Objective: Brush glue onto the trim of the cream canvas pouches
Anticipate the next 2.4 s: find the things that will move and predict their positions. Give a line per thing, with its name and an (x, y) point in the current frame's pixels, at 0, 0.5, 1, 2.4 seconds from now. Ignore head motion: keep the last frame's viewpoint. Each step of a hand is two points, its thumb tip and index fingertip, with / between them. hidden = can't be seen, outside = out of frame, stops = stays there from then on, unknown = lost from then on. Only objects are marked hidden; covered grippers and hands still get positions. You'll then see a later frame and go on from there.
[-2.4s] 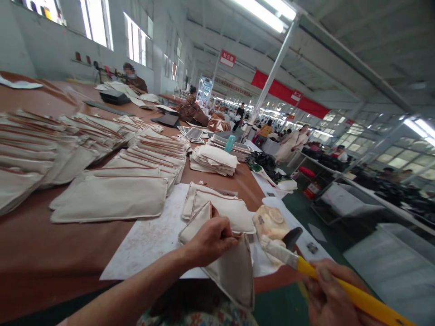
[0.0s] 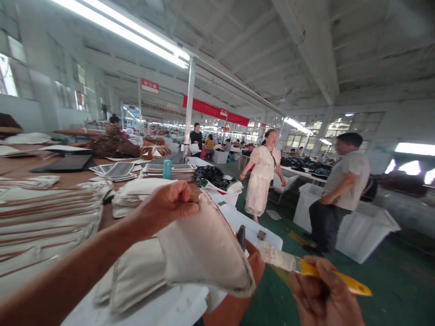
yellow-handled glue brush: (313, 270) (284, 276) (260, 282) (239, 267)
cream canvas pouch: (203, 244) outside outside outside
left hand: (197, 207)/(181, 204) (70, 282)/(84, 267) (166, 264)/(162, 268) outside
right hand: (320, 263)/(309, 266) (276, 264)/(281, 281) (253, 274)/(258, 281) (236, 258)/(235, 264)

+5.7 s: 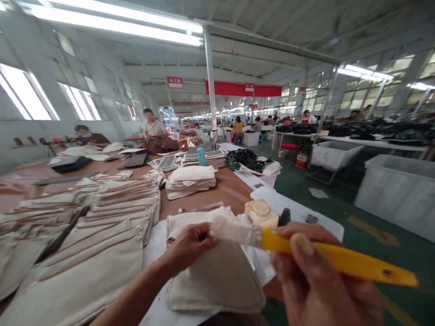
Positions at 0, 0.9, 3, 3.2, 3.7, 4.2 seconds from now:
yellow-handled glue brush: (306, 251) (297, 273) hidden (331, 278) (291, 254) (274, 263)
cream canvas pouch: (214, 272) outside (205, 307) (207, 307) (208, 319) outside
left hand: (219, 238)/(220, 235) (231, 283)/(229, 291) (224, 252)/(218, 255) (226, 253)/(221, 254) (229, 265)/(225, 272) (233, 279)/(226, 285)
right hand: (290, 242)/(285, 243) (283, 266)/(278, 264) unknown

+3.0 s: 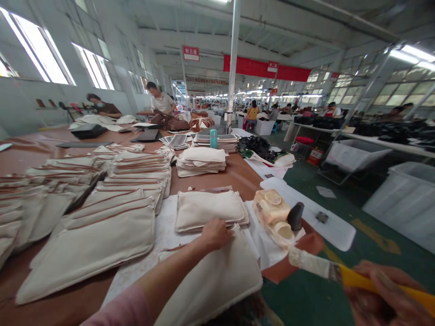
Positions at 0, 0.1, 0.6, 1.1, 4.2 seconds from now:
yellow-handled glue brush: hidden (356, 281) (315, 250) (297, 256) hidden
cream canvas pouch: (211, 276) (211, 276) (212, 286) (216, 291) (100, 246)
left hand: (233, 233)/(226, 235) (234, 234)/(228, 234) (242, 247)/(236, 252) (248, 262)/(240, 265) (225, 194)/(223, 191)

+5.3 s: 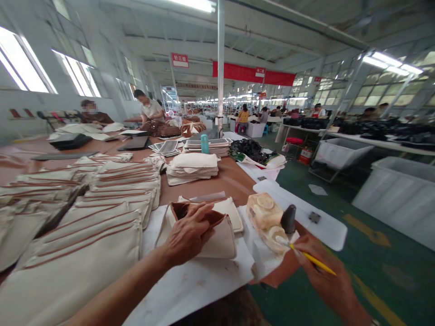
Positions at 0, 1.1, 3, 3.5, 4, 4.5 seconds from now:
yellow-handled glue brush: (306, 254) (297, 272) hidden hidden (346, 267) (325, 272)
cream canvas pouch: (200, 235) (201, 279) (222, 231) (207, 256) (219, 255) (219, 318)
left hand: (211, 230)/(207, 234) (224, 263)/(230, 261) (179, 228)/(184, 220) (209, 215)/(206, 212) (232, 210)/(232, 210) (247, 269)/(238, 276)
right hand: (299, 258)/(295, 253) (285, 266)/(280, 263) unknown

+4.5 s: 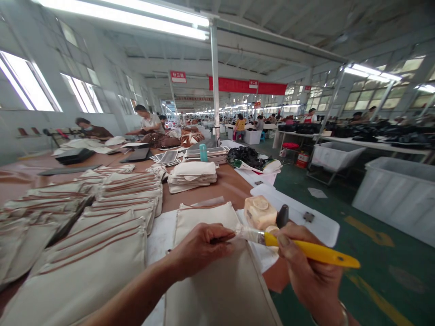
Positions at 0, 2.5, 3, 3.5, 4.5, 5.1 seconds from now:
yellow-handled glue brush: (296, 245) hidden hidden (310, 240) (319, 260) (335, 287)
cream canvas pouch: (217, 290) (75, 293) stops
cream canvas pouch: (205, 217) (211, 225) (210, 226) (217, 236) (210, 303) (177, 255)
left hand: (238, 250)/(232, 259) (216, 208)/(213, 208) (224, 208)/(221, 205) (227, 216)/(221, 218) (224, 262)/(221, 265) (222, 299)/(221, 294)

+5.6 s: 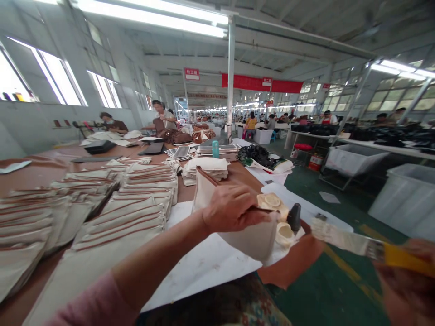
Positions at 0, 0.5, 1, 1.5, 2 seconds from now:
yellow-handled glue brush: (329, 252) (317, 246) (309, 243) (287, 228) (319, 233)
cream canvas pouch: (235, 222) (203, 264) (210, 265) (234, 270) (239, 275)
left hand: (265, 220)/(250, 212) (210, 206)/(202, 217) (228, 233)/(224, 234) (252, 242)/(241, 245) (259, 243)/(248, 256)

